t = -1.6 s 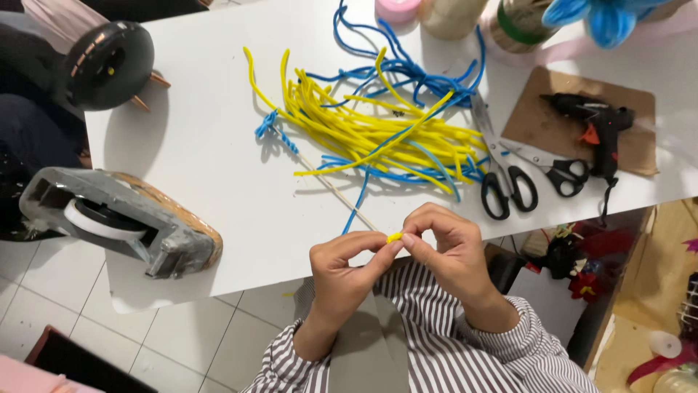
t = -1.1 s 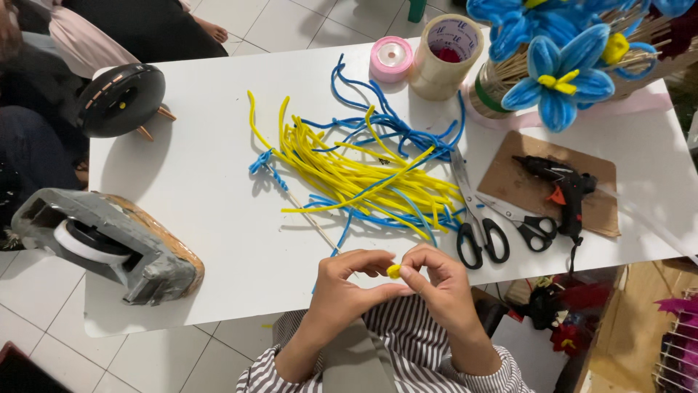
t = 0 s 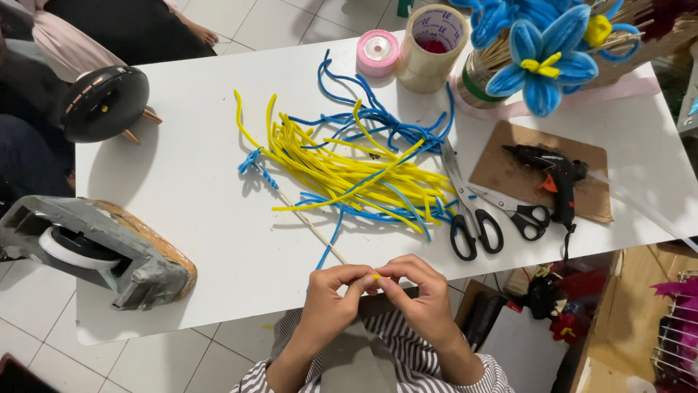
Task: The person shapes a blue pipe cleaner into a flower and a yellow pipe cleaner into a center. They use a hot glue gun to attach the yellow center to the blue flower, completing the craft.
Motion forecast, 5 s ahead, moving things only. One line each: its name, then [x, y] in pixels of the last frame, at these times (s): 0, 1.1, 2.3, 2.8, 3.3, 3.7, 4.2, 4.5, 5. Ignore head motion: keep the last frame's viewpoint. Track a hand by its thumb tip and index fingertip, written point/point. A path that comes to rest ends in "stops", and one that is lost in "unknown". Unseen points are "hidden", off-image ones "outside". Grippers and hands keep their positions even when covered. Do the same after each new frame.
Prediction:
yellow pipe cleaner coil: [376, 277] [337, 252] [302, 245] [331, 234] [340, 230] [406, 231] [424, 244] [397, 254] [292, 300]
blue pipe cleaner flower on a stick: [251, 162] [251, 162] [251, 162] [251, 162] [251, 162] [251, 162] [225, 155] [283, 241] [312, 290]
left hand: [372, 276]/[379, 284] [343, 252]/[348, 264] [308, 246]/[311, 254] [334, 236]/[335, 241] [306, 228]/[310, 212] [265, 192]/[262, 190] [230, 164]/[230, 162] [275, 257]/[269, 245] [300, 295]/[300, 284]
right hand: [380, 279]/[377, 275] [383, 264]/[364, 222] [345, 288]/[338, 218] [347, 242]/[341, 224] [352, 227]/[353, 230] [416, 229]/[414, 218] [433, 245]/[426, 239] [406, 251]/[410, 235] [316, 295]/[315, 283]

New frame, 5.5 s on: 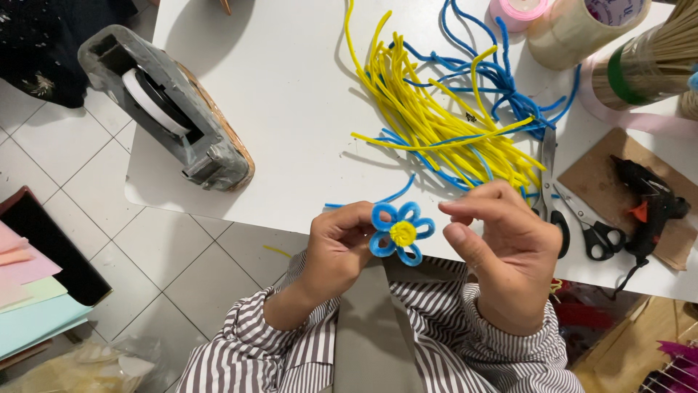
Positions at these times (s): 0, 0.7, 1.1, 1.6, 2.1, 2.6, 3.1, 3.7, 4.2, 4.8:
yellow pipe cleaner coil: [402, 233] [468, 212] [461, 220] stops
blue pipe cleaner flower on a stick: [400, 233] [401, 202] [408, 188] [412, 198] [403, 198] [456, 230] [489, 244] [522, 263] [522, 266] [430, 203]
black hot glue gun: [654, 199] [654, 199] [654, 199] [659, 198] [657, 205] [673, 230] [685, 322] [673, 332] [671, 328] outside
left hand: [392, 238]/[390, 222] [400, 214]/[400, 198] [406, 195]/[404, 190] [413, 205]/[410, 193] [403, 208]/[399, 197] [454, 233]/[449, 229] [482, 241]/[488, 247] [516, 261]/[526, 259] [514, 264]/[525, 262] [429, 217]/[428, 200]
right hand: [446, 225]/[449, 205] [475, 213]/[479, 205] [474, 223]/[475, 209] [641, 226]/[653, 220] [640, 234]/[667, 241] [621, 235]/[629, 234] [619, 342]/[641, 293] [613, 362]/[597, 328] [601, 355]/[598, 332] [696, 249]/[667, 247]

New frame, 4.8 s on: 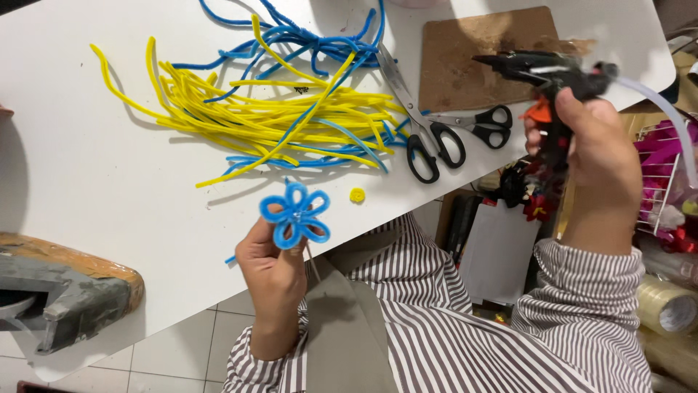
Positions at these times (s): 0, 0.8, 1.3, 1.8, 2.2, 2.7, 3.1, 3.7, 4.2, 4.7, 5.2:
yellow pipe cleaner coil: [357, 195] [357, 195] [350, 186] [338, 252] [332, 252] [339, 257] [331, 262] [332, 263] [327, 263] [324, 264] [328, 272]
blue pipe cleaner flower on a stick: [294, 216] [300, 237] [321, 247] [325, 255] [322, 254] [331, 255] [325, 261] [326, 262] [322, 262] [318, 262] [324, 270]
black hot glue gun: [553, 84] [494, 64] stops
left hand: [295, 235]/[294, 213] [301, 248]/[304, 235] [314, 254]/[319, 249] [315, 266]/[324, 254] [313, 265]/[322, 250] [320, 260]/[328, 252] [320, 264]/[328, 267] [321, 264]/[330, 265] [315, 265]/[319, 259] [310, 264]/[315, 259] [318, 271]/[323, 266]
right hand: [557, 93]/[542, 99] [362, 207]/[357, 188] [354, 189]/[352, 188] [343, 258]/[341, 253] [342, 269]/[334, 258] [363, 311]/[342, 263] [349, 313]/[325, 263] [350, 318]/[325, 266] [372, 231]/[359, 192] [384, 247]/[384, 237] [369, 265]/[375, 235]

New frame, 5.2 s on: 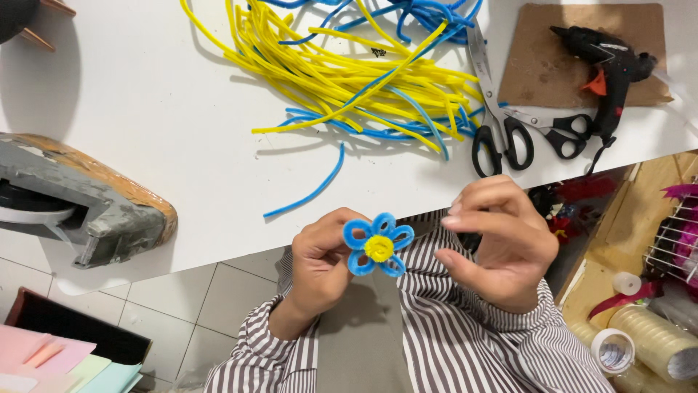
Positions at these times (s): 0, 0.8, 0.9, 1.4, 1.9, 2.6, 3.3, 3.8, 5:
yellow pipe cleaner coil: [378, 249] [386, 253] [384, 250] [394, 254] [381, 247] [393, 255] [370, 233] [382, 243] [318, 230]
blue pipe cleaner flower on a stick: [377, 246] [385, 249] [383, 247] [390, 250] [379, 243] [389, 251] [368, 230] [379, 239] [318, 229]
left hand: [369, 245]/[377, 242] [375, 244]/[382, 245] [373, 243]/[383, 244] [377, 245]/[387, 240] [364, 237]/[376, 239] [373, 243]/[385, 243] [357, 235]/[366, 227] [366, 242]/[377, 241] [312, 234]/[322, 228]
right hand: [437, 250]/[450, 221] [471, 214]/[465, 227] [447, 225]/[445, 228] [418, 242]/[414, 238] [444, 236]/[442, 237] [423, 255]/[419, 251] [418, 256]/[416, 269] [407, 315]/[382, 242] [454, 219]/[450, 210]

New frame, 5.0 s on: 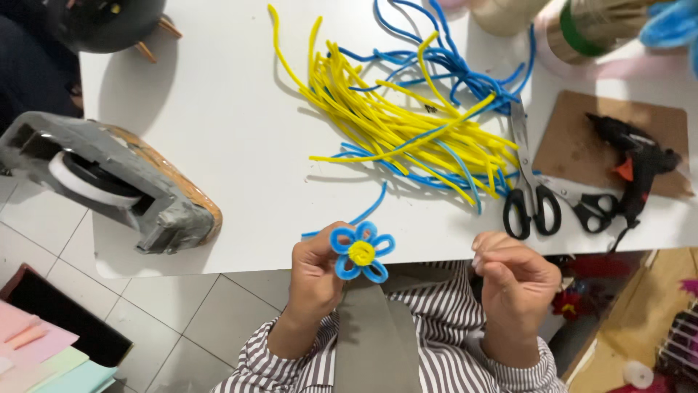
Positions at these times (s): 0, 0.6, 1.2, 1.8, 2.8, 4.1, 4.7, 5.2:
yellow pipe cleaner coil: [361, 253] [172, 272] [267, 127] [350, 213] [377, 216] [388, 213] [380, 220] [374, 236]
blue pipe cleaner flower on a stick: [361, 252] [168, 269] [262, 121] [347, 205] [377, 212] [386, 207] [372, 220] [374, 230]
left hand: [356, 255]/[364, 252] [177, 281]/[152, 268] [253, 119]/[254, 112] [332, 198]/[332, 190] [388, 231]/[376, 208] [384, 232]/[380, 195] [358, 256]/[367, 168] [376, 228]/[392, 202]
right hand: [491, 267]/[486, 258] [430, 238]/[422, 238] [434, 229]/[435, 219] [333, 174]/[329, 152] [379, 179]/[374, 154] [382, 189]/[370, 153] [369, 173]/[375, 160] [368, 189]/[362, 167]

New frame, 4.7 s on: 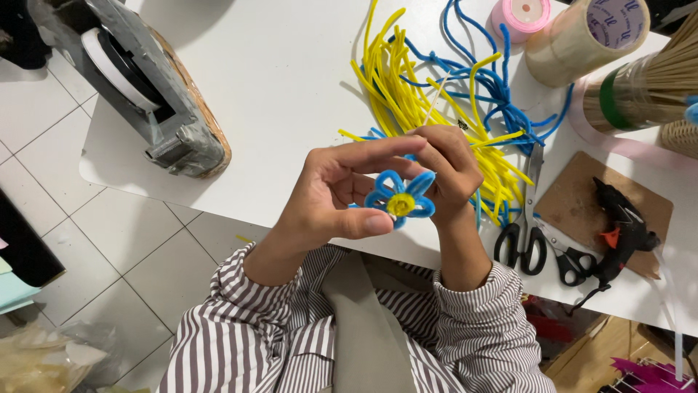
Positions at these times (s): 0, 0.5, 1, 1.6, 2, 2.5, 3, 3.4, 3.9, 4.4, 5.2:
yellow pipe cleaner coil: [400, 204] [395, 215] [398, 210] [421, 217] [417, 217] [410, 190] [415, 165] [412, 158] [412, 156] [408, 167] [413, 157]
blue pipe cleaner flower on a stick: [400, 199] [397, 209] [401, 206] [421, 212] [417, 212] [411, 187] [415, 157] [414, 152] [412, 151] [412, 162] [414, 154]
left hand: [391, 219]/[415, 146] [408, 203]/[427, 185] [402, 186]/[431, 163] [397, 208]/[403, 144] [398, 201]/[404, 169] [390, 182]/[392, 151] [395, 171]/[386, 143] [394, 160]/[390, 135] [396, 163]/[394, 131] [392, 174]/[399, 150] [386, 168]/[391, 125]
right hand: [406, 157]/[413, 147] [404, 169]/[397, 151] [401, 157]/[399, 152] [410, 179]/[401, 150] [404, 179]/[396, 157] [406, 147]/[406, 116] [422, 172]/[422, 143] [416, 159]/[419, 140] [415, 154]/[417, 142] [412, 162]/[414, 151] [417, 155]/[417, 143]

